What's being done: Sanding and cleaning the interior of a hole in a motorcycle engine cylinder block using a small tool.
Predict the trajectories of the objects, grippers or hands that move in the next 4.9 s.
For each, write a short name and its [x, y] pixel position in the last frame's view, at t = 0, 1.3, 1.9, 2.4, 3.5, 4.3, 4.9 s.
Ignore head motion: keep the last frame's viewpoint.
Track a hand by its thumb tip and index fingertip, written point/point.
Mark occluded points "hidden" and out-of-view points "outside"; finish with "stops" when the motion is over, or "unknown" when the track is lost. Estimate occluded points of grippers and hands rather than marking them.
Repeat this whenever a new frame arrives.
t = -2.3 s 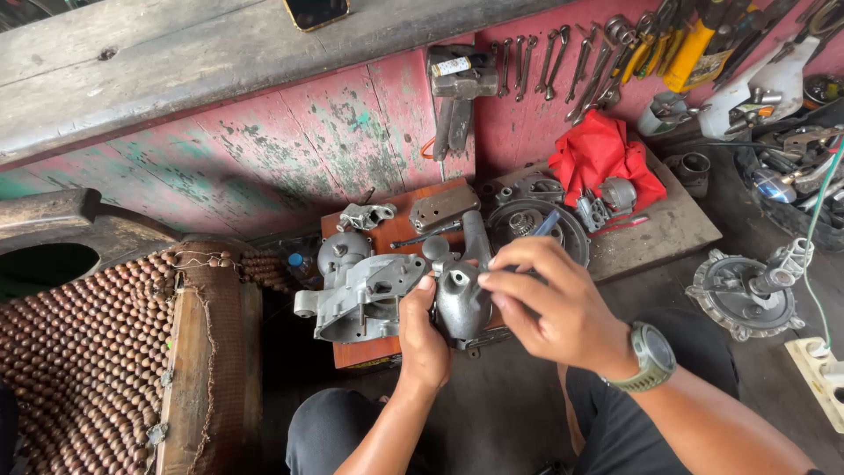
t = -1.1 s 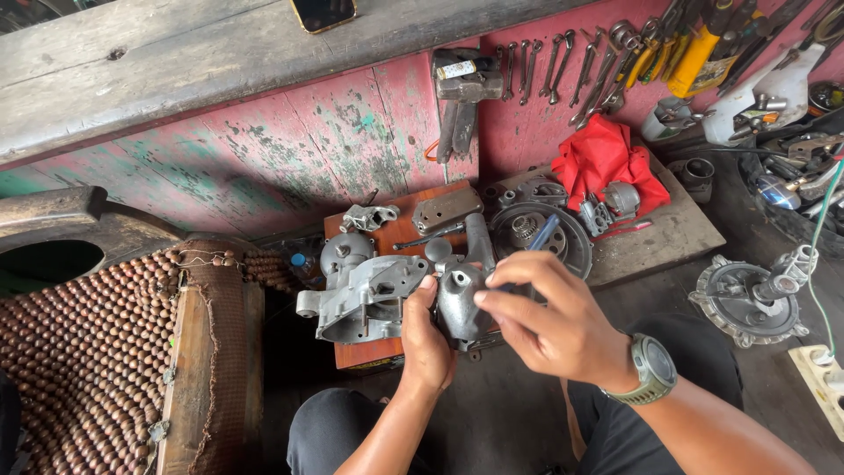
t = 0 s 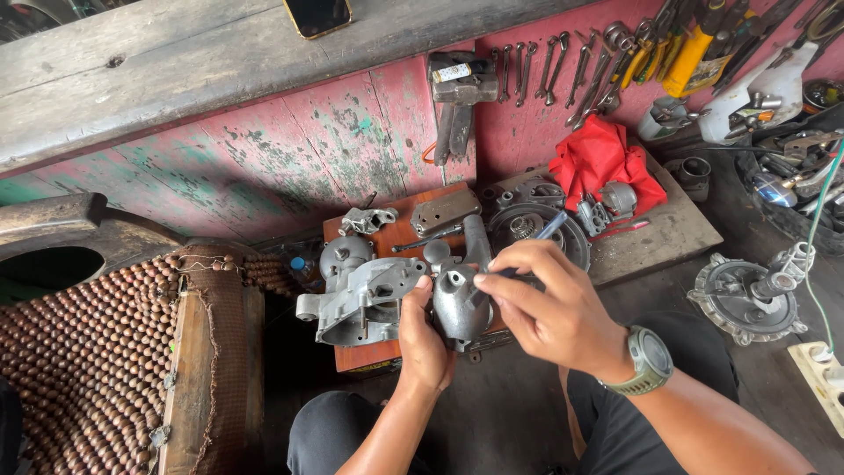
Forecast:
left hand: [426, 262]/[462, 275] [422, 262]/[470, 273] [424, 279]/[475, 271] [425, 279]/[479, 272] [424, 279]/[475, 273] [426, 263]/[474, 275] [427, 260]/[471, 276]
right hand: [499, 287]/[475, 289] [495, 300]/[467, 302] [492, 305]/[481, 300] [492, 312]/[481, 306] [498, 292]/[485, 287] [500, 289]/[476, 291] [502, 283]/[478, 288]

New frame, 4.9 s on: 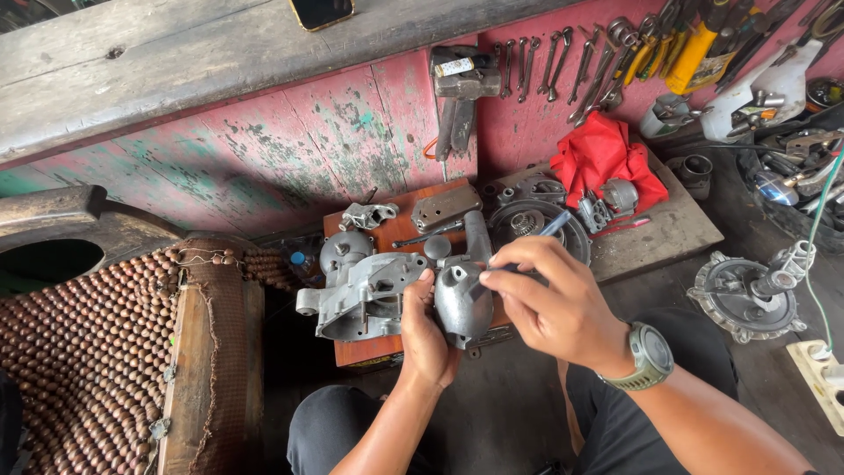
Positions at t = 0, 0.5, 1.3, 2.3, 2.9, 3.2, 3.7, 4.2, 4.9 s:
right hand: [503, 277]/[480, 282] [497, 292]/[472, 299] [500, 290]/[470, 296] [501, 286]/[470, 296] [502, 285]/[474, 294] [503, 282]/[475, 292] [499, 290]/[469, 297] [505, 280]/[476, 285] [497, 292]/[468, 302]

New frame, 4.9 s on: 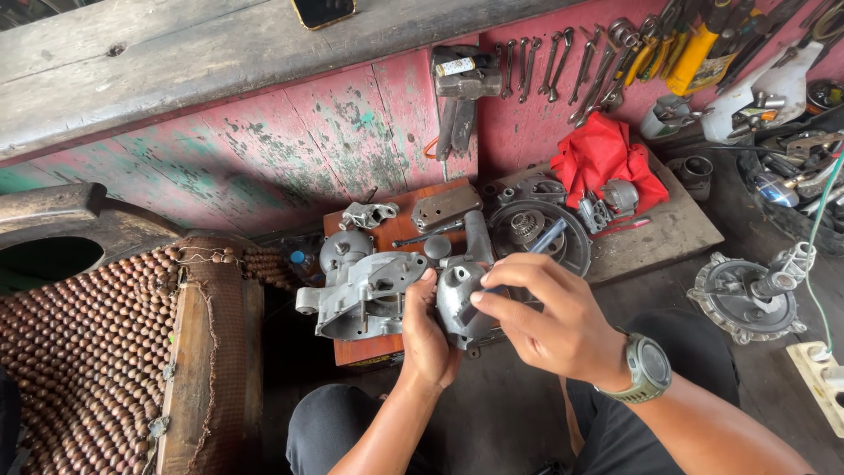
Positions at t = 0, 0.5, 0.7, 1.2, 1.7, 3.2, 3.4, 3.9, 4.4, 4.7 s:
small flat file with blue handle: [541, 244] [545, 239] [554, 233] [541, 242] [546, 240] [550, 237] [554, 232] [538, 244] [554, 231] [555, 230]
right hand: [497, 292]/[468, 301] [505, 285]/[471, 293] [509, 275]/[478, 282] [501, 289]/[468, 299] [505, 284]/[471, 292] [506, 282]/[472, 287] [509, 275]/[478, 279] [500, 292]/[473, 301] [510, 274]/[482, 277] [510, 274]/[482, 277]

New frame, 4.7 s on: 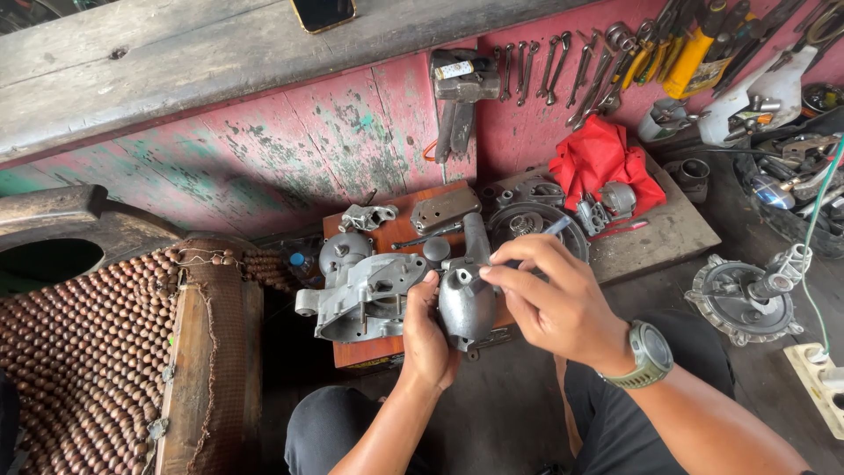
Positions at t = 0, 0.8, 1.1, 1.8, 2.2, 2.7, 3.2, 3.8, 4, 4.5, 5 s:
small flat file with blue handle: [551, 231] [535, 244] [537, 243] [540, 238] [550, 231] [536, 242] [545, 237] [549, 233] [546, 234] [535, 245] [541, 241]
right hand: [507, 274]/[480, 277] [496, 295]/[466, 303] [498, 297]/[468, 305] [501, 286]/[469, 295] [508, 274]/[482, 278] [497, 290]/[468, 299] [504, 285]/[475, 290] [503, 283]/[473, 287] [503, 281]/[474, 285] [497, 297]/[469, 303] [500, 291]/[470, 298]

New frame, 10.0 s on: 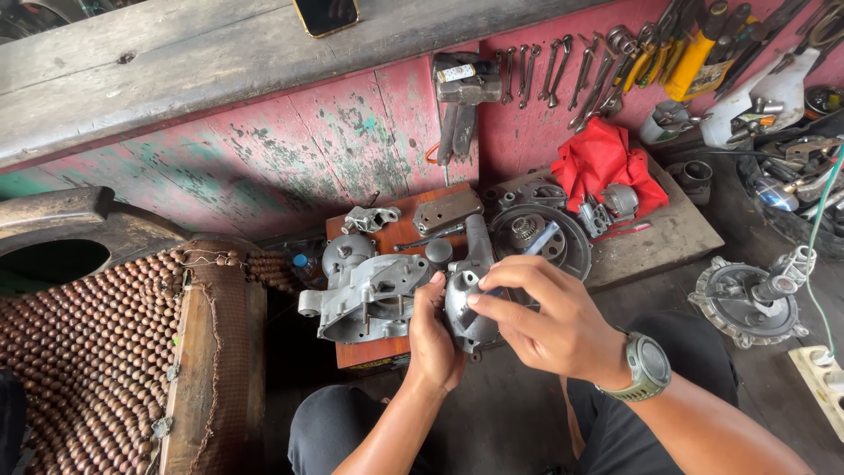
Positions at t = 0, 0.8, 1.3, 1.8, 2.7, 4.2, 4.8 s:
small flat file with blue handle: [535, 245] [540, 244] [549, 234] [543, 239] [543, 239] [539, 246] [535, 248]
right hand: [499, 296]/[469, 304] [500, 294]/[467, 300] [506, 280]/[478, 284] [502, 284]/[472, 289] [501, 286]/[472, 290] [499, 291]/[471, 294] [497, 297]/[469, 303]

